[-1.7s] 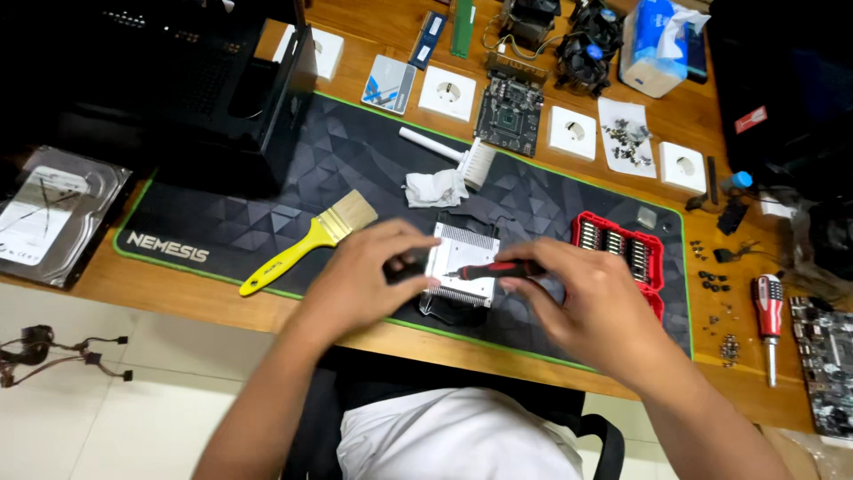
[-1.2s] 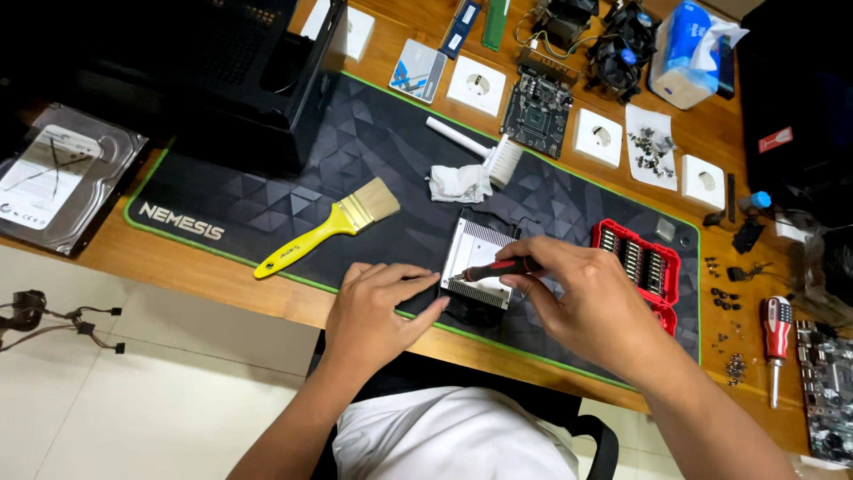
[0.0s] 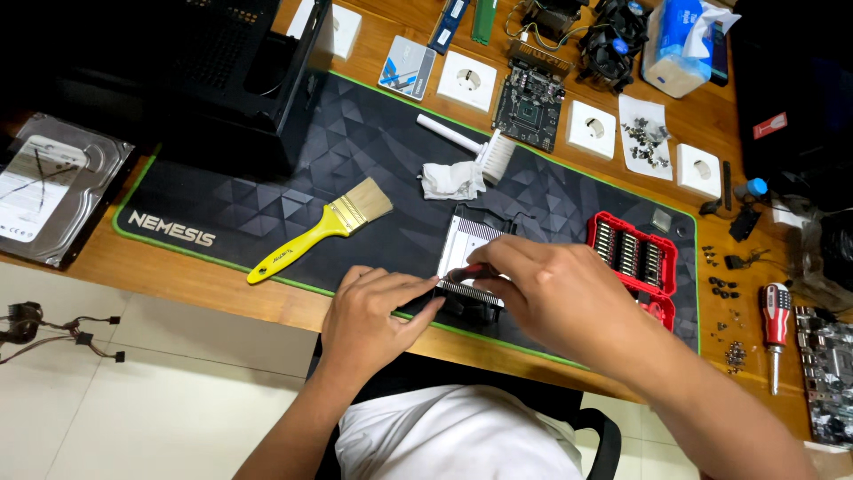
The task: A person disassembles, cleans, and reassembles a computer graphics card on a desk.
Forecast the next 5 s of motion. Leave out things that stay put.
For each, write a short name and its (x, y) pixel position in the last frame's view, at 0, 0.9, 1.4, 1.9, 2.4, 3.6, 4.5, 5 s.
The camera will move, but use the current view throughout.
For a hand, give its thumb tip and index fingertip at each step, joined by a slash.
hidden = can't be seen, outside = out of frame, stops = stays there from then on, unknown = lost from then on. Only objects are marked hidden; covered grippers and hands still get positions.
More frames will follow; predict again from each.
small red and black screwdriver: (472, 272) (455, 278) hidden hidden hidden hidden hidden hidden
left hand: (441, 298)/(436, 284) (445, 304)/(440, 282) (443, 303)/(437, 283) (442, 305)/(438, 283) (444, 302)/(440, 282) (453, 320)/(440, 281) stops
right hand: (483, 277)/(476, 267) (482, 278)/(481, 265) (449, 287)/(490, 277) (467, 276)/(477, 267) (477, 277)/(478, 262) (462, 290)/(468, 246) (474, 272)/(474, 275) (469, 270)/(480, 276)

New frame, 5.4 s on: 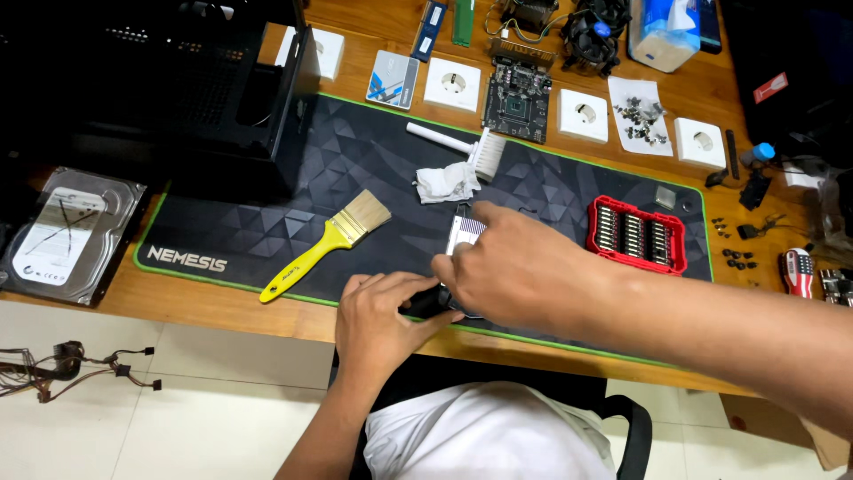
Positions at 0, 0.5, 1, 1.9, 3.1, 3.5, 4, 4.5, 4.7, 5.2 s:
small red and black screwdriver: hidden hidden hidden hidden hidden hidden hidden (513, 229) (597, 187) (582, 254)
silver heatsink with black shroud: (471, 259) (470, 260) (471, 259) (470, 259) (473, 258) (473, 258) (474, 257) (490, 253) (494, 251) (502, 254)
left hand: (457, 315)/(438, 281) (457, 313)/(437, 285) (458, 314)/(438, 284) (461, 313)/(437, 284) (467, 315)/(445, 281) (469, 316)/(443, 282) (471, 314)/(444, 283) (480, 309)/(445, 285) stops
right hand: (470, 273)/(476, 273) (469, 283)/(473, 270) (471, 265)/(487, 275) (474, 275)/(475, 270) (474, 273)/(490, 275) (473, 265)/(490, 265) (475, 262)/(491, 266) (503, 244)/(539, 250) (603, 219)/(599, 190) (567, 273)/(568, 260)

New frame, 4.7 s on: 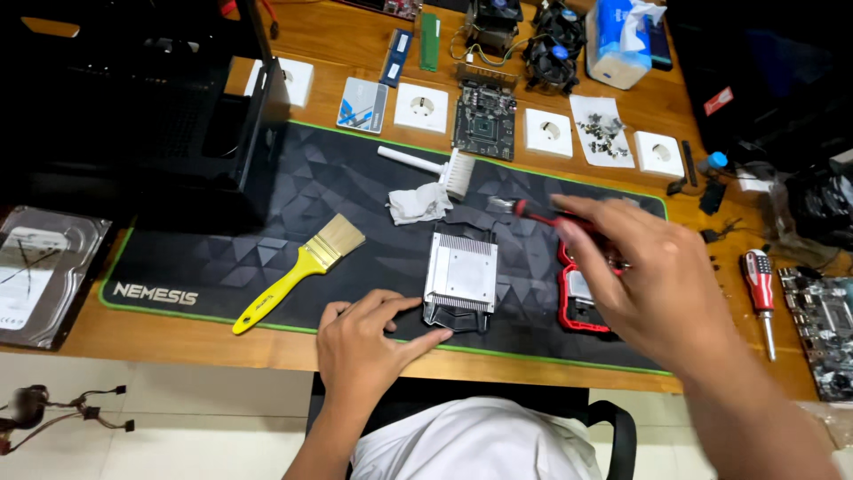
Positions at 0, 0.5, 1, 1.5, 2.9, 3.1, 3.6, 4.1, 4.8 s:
small red and black screwdriver: (540, 216) (537, 272) (525, 293) stops
silver heatsink with black shroud: (461, 273) (470, 276) (471, 278) (472, 276) (476, 273) (475, 275) (474, 279) (452, 275) (397, 270)
left hand: (451, 330)/(417, 308) (453, 330)/(425, 308) (451, 333)/(432, 308) (454, 337)/(438, 285) (456, 328)/(439, 289) (457, 330)/(437, 291) (479, 355)/(468, 238) (451, 342)/(457, 222) (395, 350)/(403, 221)
right hand: (555, 242)/(549, 214) (534, 291)/(534, 279) (498, 319)/(495, 304) (460, 319)/(460, 295) (544, 273)/(548, 270) (542, 277)/(541, 277) (526, 331)/(522, 263) (535, 181)/(536, 152) (504, 87)/(498, 79)

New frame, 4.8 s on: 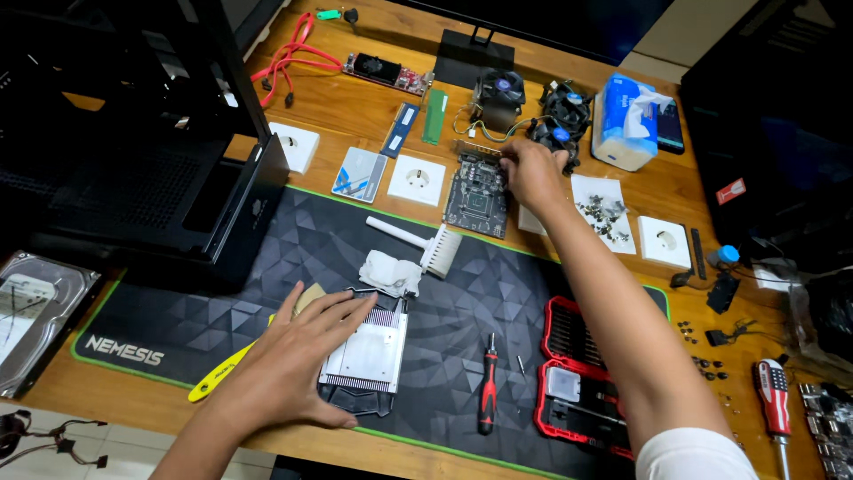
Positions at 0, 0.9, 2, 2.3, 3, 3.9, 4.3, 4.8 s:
graphics card circuit board: (480, 193) (477, 315) (445, 365) (441, 363) (441, 366) (436, 371) stops
left hand: (352, 435)/(374, 301) (404, 431)/(372, 332) (390, 420)/(372, 320) (386, 419)/(372, 319) (390, 425)/(376, 325) (389, 413)/(375, 329) stops
right hand: (506, 163)/(500, 155) (526, 250)/(521, 252) (486, 314)/(483, 311) (481, 312)/(475, 306) (478, 308)/(473, 296) (412, 301)/(404, 297) (409, 319)/(401, 316) (416, 329)/(405, 321)

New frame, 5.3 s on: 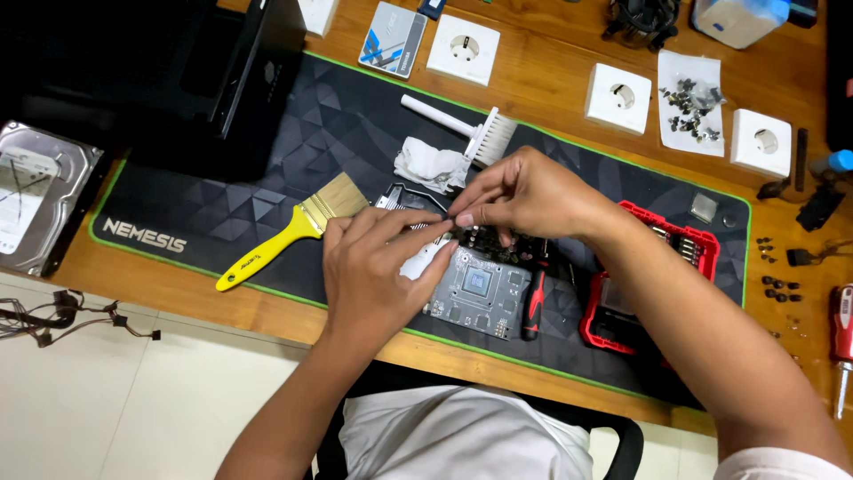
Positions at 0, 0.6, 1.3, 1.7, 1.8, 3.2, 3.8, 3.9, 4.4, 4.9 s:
left hand: (450, 245)/(452, 227) (454, 220)/(459, 222) (443, 229)/(447, 227) (445, 229)/(446, 227) (445, 231)/(445, 229) (443, 230)/(447, 227) (439, 227)/(444, 221) (439, 224)/(441, 218) (413, 218)/(418, 210) (411, 215)/(418, 212)
right hand: (461, 227)/(451, 213) (467, 226)/(456, 215) (458, 225)/(459, 199) (456, 225)/(458, 202) (456, 226)/(458, 203) (462, 226)/(464, 206) (459, 227)/(453, 207) (459, 227)/(454, 210) (467, 198)/(462, 174) (472, 225)/(478, 214)

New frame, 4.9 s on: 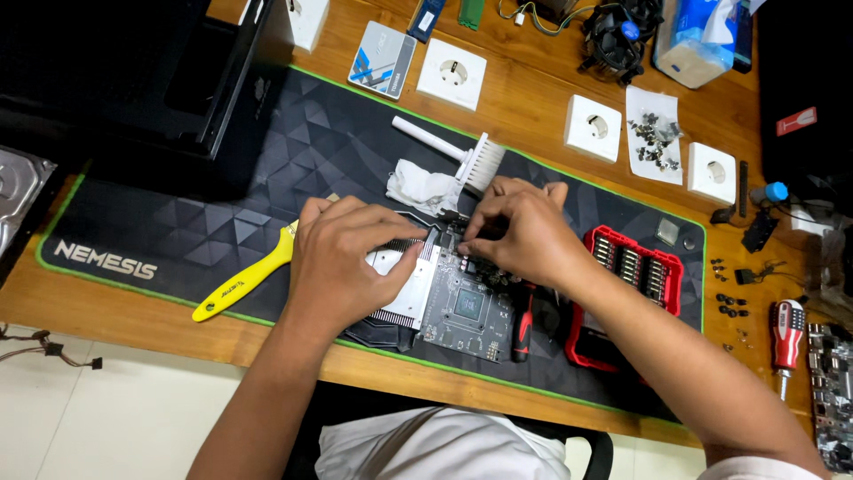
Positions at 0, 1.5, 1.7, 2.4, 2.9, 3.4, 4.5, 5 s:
small jar with blue lid: (772, 193) (772, 193) (772, 193) (772, 193) (772, 193) (772, 193) (775, 194) (793, 186)
left hand: (415, 244)/(423, 242) (411, 235)/(409, 229) (372, 235)/(382, 216) (376, 279)/(330, 243) (359, 311)/(338, 343) (607, 452)/(564, 467) (658, 436)/(610, 439) (656, 427)/(605, 426)
right hand: (466, 251)/(472, 240) (673, 394)/(685, 407) (709, 402)/(713, 404) (683, 376)/(689, 382) (703, 381)/(703, 385) (749, 365)/(754, 368) (769, 199)/(791, 189) (788, 199)/(808, 191)

